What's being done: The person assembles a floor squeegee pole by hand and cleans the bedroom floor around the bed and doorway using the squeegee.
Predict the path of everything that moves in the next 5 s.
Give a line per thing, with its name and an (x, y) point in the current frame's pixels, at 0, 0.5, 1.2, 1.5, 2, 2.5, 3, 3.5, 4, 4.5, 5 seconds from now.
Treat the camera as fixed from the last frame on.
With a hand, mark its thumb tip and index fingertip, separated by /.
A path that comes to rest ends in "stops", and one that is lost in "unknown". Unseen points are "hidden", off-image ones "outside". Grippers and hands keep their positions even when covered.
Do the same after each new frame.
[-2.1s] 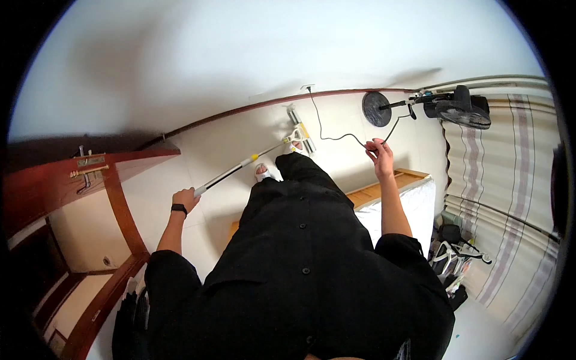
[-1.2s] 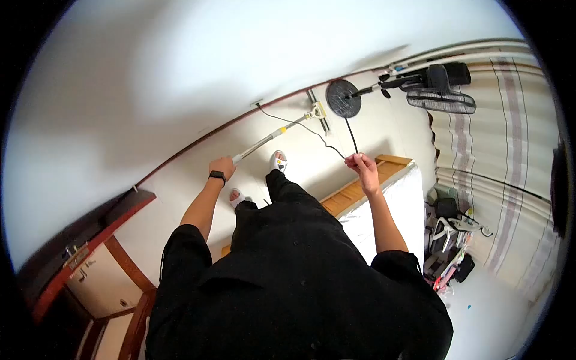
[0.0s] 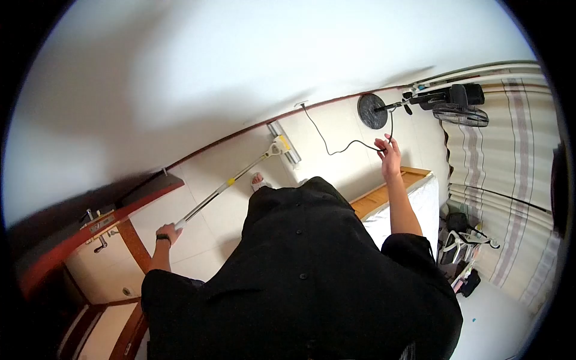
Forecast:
long-handled floor squeegee mop: (231, 181) (242, 165) (282, 155) (320, 138) (332, 140) (269, 182) (282, 201) (295, 186) (264, 162) (255, 188) (239, 213)
black fan power cord: (355, 141) (353, 136) (339, 124) (333, 149) stops
left hand: (181, 228)/(173, 226) (188, 211)/(180, 208) (232, 200)/(217, 196) (284, 166)/(278, 159) (329, 165)/(326, 154) (290, 225)/(283, 215) (290, 273)/(283, 268) (268, 243)/(260, 239) (212, 213)/(212, 207) (213, 277)/(209, 270) (164, 304)/(163, 299)
right hand: (386, 139)/(385, 133) (390, 135)/(390, 132) (405, 85)/(405, 84) (378, 117)/(380, 114) (359, 154)/(356, 151) (285, 182)/(268, 189) (274, 195)/(274, 200) (278, 179)/(277, 180) (242, 171)/(235, 172) (224, 202)/(217, 202) (207, 229)/(202, 231)

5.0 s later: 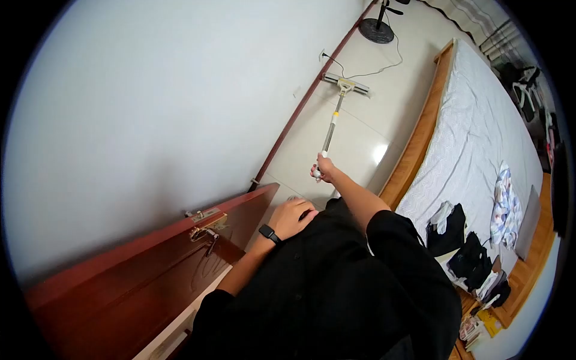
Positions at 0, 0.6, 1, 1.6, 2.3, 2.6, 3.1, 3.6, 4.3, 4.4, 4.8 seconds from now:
long-handled floor squeegee mop: (336, 114) (300, 171) (311, 213) (308, 289) (323, 176) (335, 153) (389, 155) (369, 125) (298, 168) (301, 166) (309, 211)
left hand: (315, 211)/(312, 208) (254, 258)/(255, 254) (275, 293)/(276, 288) (295, 325)/(295, 321) (278, 252)/(281, 251) (295, 230)/(295, 229) (400, 190)/(397, 188) (375, 173)/(372, 172) (272, 226)/(274, 230) (276, 236)/(281, 242) (308, 260)/(311, 262)
right hand: (320, 150)/(316, 156) (291, 215)/(292, 223) (311, 265)/(314, 268) (297, 337)/(299, 334) (331, 231)/(333, 230) (354, 204)/(354, 206) (413, 213)/(412, 210) (408, 155)/(410, 147) (314, 127)/(319, 131) (308, 121)/(315, 123) (284, 157)/(300, 160)

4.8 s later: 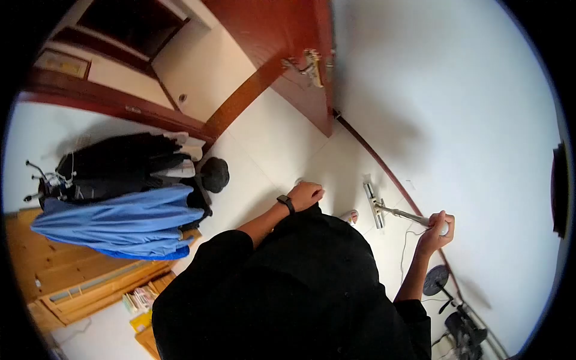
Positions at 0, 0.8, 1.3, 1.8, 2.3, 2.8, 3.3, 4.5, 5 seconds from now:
long-handled floor squeegee mop: (396, 212) (214, 143) (205, 124) (240, 125) (280, 141) (318, 165) (255, 170) (286, 163) (306, 163)
left hand: (322, 190)/(316, 191) (244, 177)/(246, 175) (241, 188)/(243, 187) (259, 189)/(260, 191) (291, 182)/(289, 183) (353, 189)/(352, 183) (293, 172)/(292, 173) (323, 167)/(322, 168) (344, 168)/(344, 168)
right hand: (444, 210)/(438, 220) (238, 114)/(243, 118) (218, 122)/(227, 123) (275, 135)/(276, 132) (328, 164)/(326, 158) (370, 195)/(369, 182) (302, 176)/(299, 165) (328, 168)/(327, 160) (368, 167)/(372, 162)

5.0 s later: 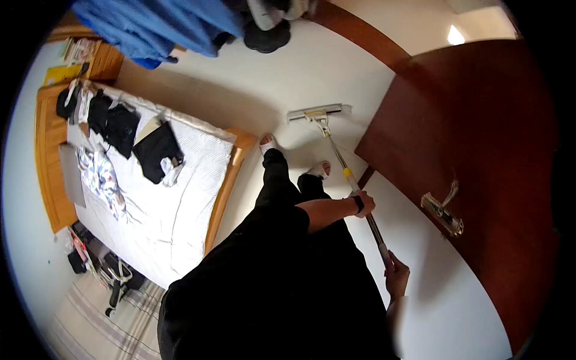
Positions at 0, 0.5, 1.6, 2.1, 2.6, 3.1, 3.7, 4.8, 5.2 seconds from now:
long-handled floor squeegee mop: (347, 172) (201, 97) (216, 129) (215, 139) (207, 137) (156, 109) (131, 95) (89, 74) (118, 73)
left hand: (362, 209)/(361, 207) (253, 119)/(253, 118) (279, 159)/(260, 142) (282, 152)/(294, 156) (274, 155)/(279, 162) (196, 126)/(203, 131) (160, 106)/(168, 111) (107, 64)/(108, 64) (148, 75)/(150, 76)
right hand: (387, 259)/(390, 254) (257, 125)/(259, 119) (274, 159)/(280, 163) (290, 168)/(291, 172) (284, 170)/(287, 170) (194, 127)/(189, 126) (155, 85)/(155, 89) (112, 84)/(114, 84) (114, 76)/(116, 77)

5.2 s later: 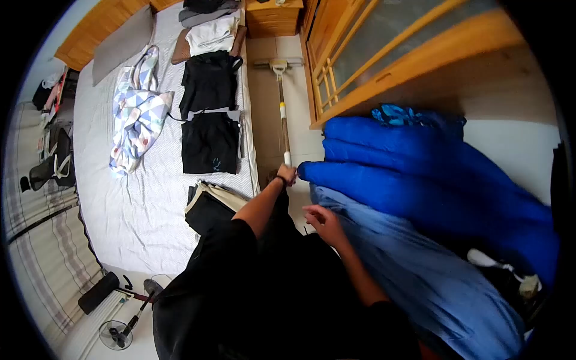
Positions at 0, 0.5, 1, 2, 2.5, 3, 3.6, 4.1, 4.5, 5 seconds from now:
long-handled floor squeegee mop: (283, 107) (296, 193) (304, 254) (332, 286) (328, 272) (296, 210) (263, 126) (251, 78) (256, 122) (273, 209)
left hand: (294, 167)/(295, 172) (299, 230)/(300, 238) (315, 288)/(318, 294) (309, 323)/(310, 321) (320, 326)/(321, 324) (288, 328)/(290, 325) (258, 279)/(262, 278) (258, 264)/(263, 264) (259, 272)/(265, 271) (269, 311)/(273, 309)
right hand: (308, 214)/(305, 208) (331, 290)/(328, 284) (319, 293)/(319, 286) (351, 329)/(354, 331) (342, 318)/(345, 321) (311, 247)/(315, 254) (279, 170)/(284, 180) (266, 112)/(271, 126) (271, 173)/(277, 183) (299, 254)/(306, 255)

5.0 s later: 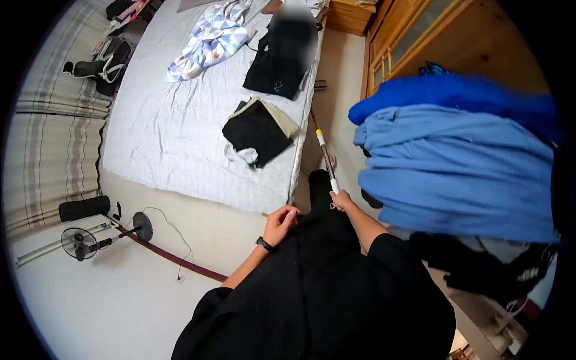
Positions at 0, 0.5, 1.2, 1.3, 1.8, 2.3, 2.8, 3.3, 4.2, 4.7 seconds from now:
long-handled floor squeegee mop: (320, 134) (327, 186) (376, 256) (370, 255) (340, 177) (344, 201) (336, 282) (329, 302) (319, 265) (366, 277)
left hand: (294, 209)/(299, 211) (324, 250)/(325, 252) (367, 287)/(365, 287) (362, 284)/(359, 284) (305, 265)/(306, 266) (302, 282)/(301, 282) (312, 307)/(311, 304) (304, 300)/(304, 297) (323, 261)/(329, 260) (358, 259)/(356, 256)
right hand: (330, 189)/(336, 196) (344, 239)/(349, 245) (391, 307)/(393, 309) (385, 306)/(387, 308) (337, 228)/(338, 235) (346, 250)/(346, 251) (327, 321)/(329, 318) (322, 343)/(324, 342) (306, 297)/(307, 306) (366, 320)/(365, 326)

